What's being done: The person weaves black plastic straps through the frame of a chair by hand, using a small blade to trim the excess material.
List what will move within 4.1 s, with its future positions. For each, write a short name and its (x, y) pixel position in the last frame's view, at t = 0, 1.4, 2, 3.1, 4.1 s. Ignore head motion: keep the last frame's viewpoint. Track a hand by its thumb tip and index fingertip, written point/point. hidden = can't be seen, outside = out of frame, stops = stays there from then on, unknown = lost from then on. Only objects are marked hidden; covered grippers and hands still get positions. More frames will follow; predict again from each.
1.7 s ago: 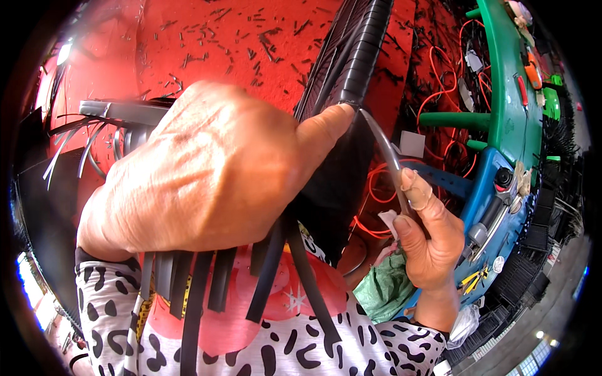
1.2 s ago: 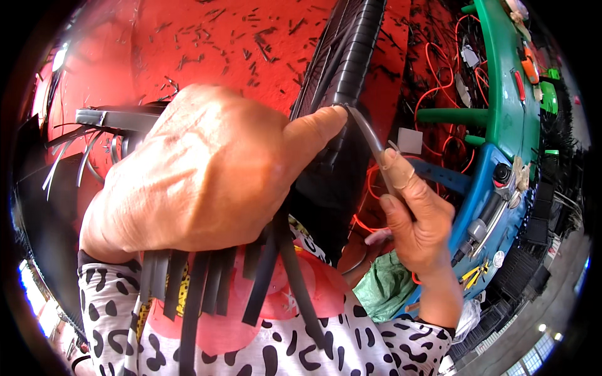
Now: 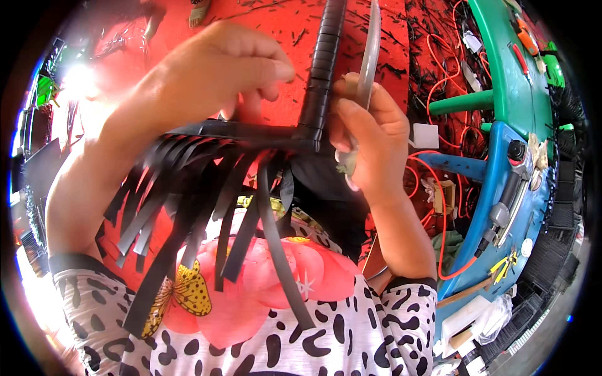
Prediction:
black woven chair frame: (315, 103) (315, 89) (312, 87) (306, 95) (311, 98)
small curved metal blade: (365, 80) (359, 112) (344, 135) (357, 111) (373, 102)
left hand: (286, 64)/(275, 80) (308, 70)/(290, 102) (306, 79)/(293, 96) (314, 88)/(289, 104) (298, 79)/(313, 89)
right hand: (340, 96)/(335, 85) (370, 125)/(364, 108) (362, 130)/(353, 124) (379, 122)/(374, 108) (399, 120)/(384, 95)

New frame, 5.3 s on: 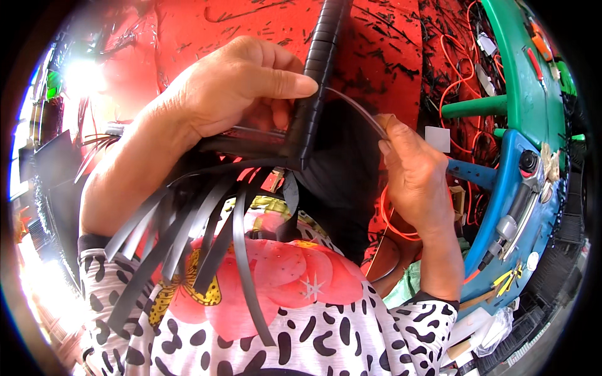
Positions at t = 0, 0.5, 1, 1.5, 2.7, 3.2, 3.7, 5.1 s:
black woven chair frame: (309, 103) (312, 101) (318, 97) (321, 90) (317, 86) (316, 83) (316, 81) (306, 79)
small curved metal blade: (371, 120) (374, 112) (367, 137) stops
left hand: (318, 81)/(301, 99) (324, 66)/(305, 91) (326, 81)/(314, 98) (331, 65)/(321, 86) (326, 38)/(319, 59) (320, 29)/(319, 52) (323, 16)/(323, 40) outside/(317, 20)
right hand: (389, 140)/(382, 117) (384, 136)/(381, 114) (361, 155)/(358, 140) stops

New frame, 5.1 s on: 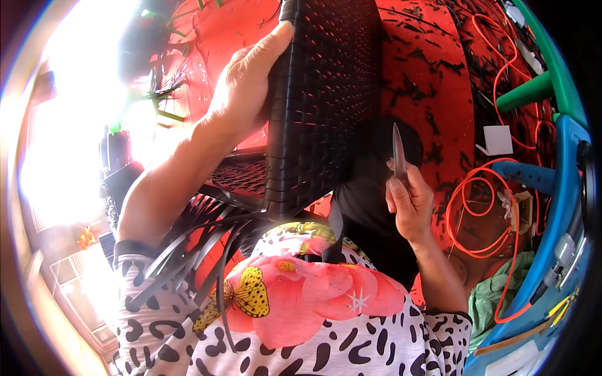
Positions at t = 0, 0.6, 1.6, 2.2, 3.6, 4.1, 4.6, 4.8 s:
black woven chair frame: (309, 118) (309, 112) (308, 112) (309, 108) (306, 112) (306, 104) (301, 103) (300, 103)
small curved metal blade: (399, 158) (402, 159) (399, 161) (398, 160) (391, 127) (354, 59) (353, 67) (351, 64)
left hand: (283, 35)/(304, 53) (300, 33)/(307, 58) (290, 22)/(298, 49) (295, 6)/(299, 46) (288, 6)/(305, 22) (274, 20)/(303, 32) (270, 37)/(294, 49) (268, 38)/(291, 53)
right hand: (393, 177)/(388, 162) (394, 178)/(389, 163) (392, 180)/(387, 165) (391, 180)/(386, 165) (393, 152)/(385, 135) (383, 80)/(363, 53) (380, 88)/(363, 67) (382, 80)/(362, 60)

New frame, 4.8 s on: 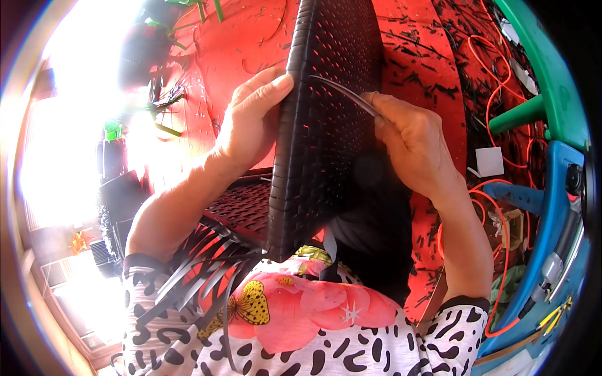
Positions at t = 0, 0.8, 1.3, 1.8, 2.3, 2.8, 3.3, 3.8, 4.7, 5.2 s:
black woven chair frame: (309, 136) (312, 139) (315, 137) (315, 134) (317, 146) (315, 147) (316, 139) (316, 139) (319, 145) (310, 150)
small curved metal blade: (357, 100) (358, 99) (350, 99) (359, 94) (364, 99) (363, 96) (360, 107) (389, 139) (397, 153) (336, 181)
left hand: (281, 69)/(301, 85) (293, 63)/(310, 79) (292, 61)/(311, 79) (289, 50)/(316, 70) (297, 58)/(317, 80) (296, 65)/(304, 96) (295, 50)/(303, 78) (339, 41)/(351, 59) (298, 174)/(285, 182) (268, 202)/(278, 172)
right hand: (386, 116)/(369, 96) (383, 117)/(366, 94) (375, 114)/(360, 98) (379, 114)/(367, 99) (390, 119)/(377, 100) (385, 117)/(375, 95) (369, 129)/(361, 111) (382, 159)/(374, 143) (388, 172)/(383, 160) (347, 200)/(344, 187)

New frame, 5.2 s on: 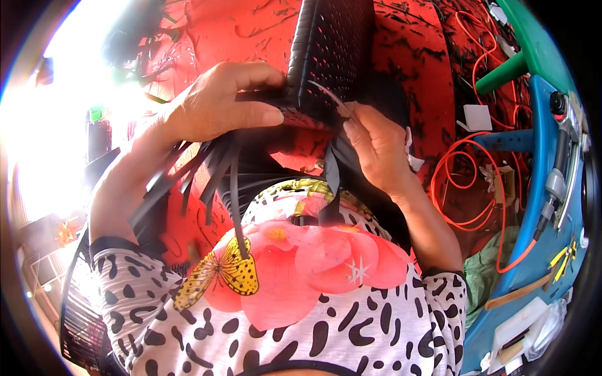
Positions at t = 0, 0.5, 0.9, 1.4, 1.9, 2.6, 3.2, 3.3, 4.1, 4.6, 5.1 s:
black woven chair frame: (310, 75) (324, 74) (324, 74) (324, 74) (349, 82) (346, 85) (346, 91) (349, 94) (345, 93) (344, 93) (349, 96)
small curved metal blade: (337, 102) (480, 136) hidden hidden hidden hidden hidden hidden hidden hidden hidden
left hand: (274, 106)/(282, 86) (196, 47)/(214, 33) (295, 297)/(294, 288) outside (297, 100)/(309, 87) (285, 90)/(281, 73) (285, 81)/(278, 85) (284, 81)/(278, 81) (288, 86)/(276, 81) (271, 92)/(269, 76) (282, 92)/(291, 69)
right hand: (349, 120)/(345, 108) (471, 145)/(470, 127) (576, 183)/(579, 178) (376, 99)/(367, 63) (340, 104)/(327, 91) (323, 89)/(312, 73) (311, 77)/(308, 68) (312, 79)/(315, 72) (328, 85)/(314, 76) (332, 89)/(321, 79) (321, 82)/(315, 71)

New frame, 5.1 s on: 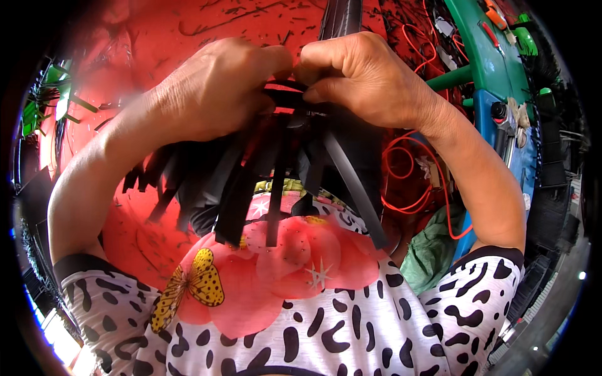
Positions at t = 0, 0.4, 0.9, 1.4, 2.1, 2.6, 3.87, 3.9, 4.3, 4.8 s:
black woven chair frame: (315, 105) (314, 113) (314, 115) (324, 100) (334, 101) (347, 108) (363, 92) stops
left hand: (261, 98)/(276, 74) (273, 99)/(276, 95) (285, 104)/(286, 93) (282, 99)/(284, 99) (306, 96)/(310, 95) (318, 110)/(322, 109) (331, 85)/(333, 83) (330, 85)/(334, 83) (344, 88)/(352, 88) (343, 92)/(348, 93)
right hand: (312, 92)/(306, 80) (305, 103)/(307, 92) (310, 102)/(304, 91) (351, 66)/(348, 36) (362, 107)/(345, 45) (352, 137)/(379, 83) (368, 115)/(403, 83) (369, 113)/(401, 83) (379, 112)/(396, 90) (382, 112)/(401, 88)

